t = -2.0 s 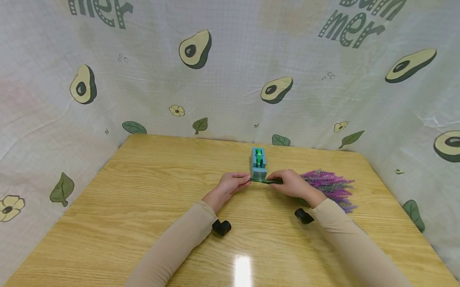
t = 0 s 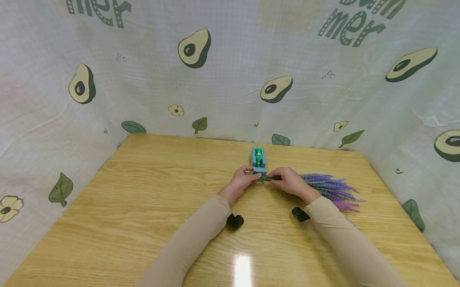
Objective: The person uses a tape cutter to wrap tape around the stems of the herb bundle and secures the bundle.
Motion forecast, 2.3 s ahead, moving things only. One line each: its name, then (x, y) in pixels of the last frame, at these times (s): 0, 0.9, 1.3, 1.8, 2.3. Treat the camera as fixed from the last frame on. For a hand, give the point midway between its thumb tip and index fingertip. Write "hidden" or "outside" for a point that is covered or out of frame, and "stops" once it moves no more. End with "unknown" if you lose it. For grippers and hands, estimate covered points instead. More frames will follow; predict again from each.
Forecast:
left hand: (260, 173) (256, 180) (260, 188) (259, 197) (245, 190)
right hand: (270, 182) (271, 186) (270, 190) stops

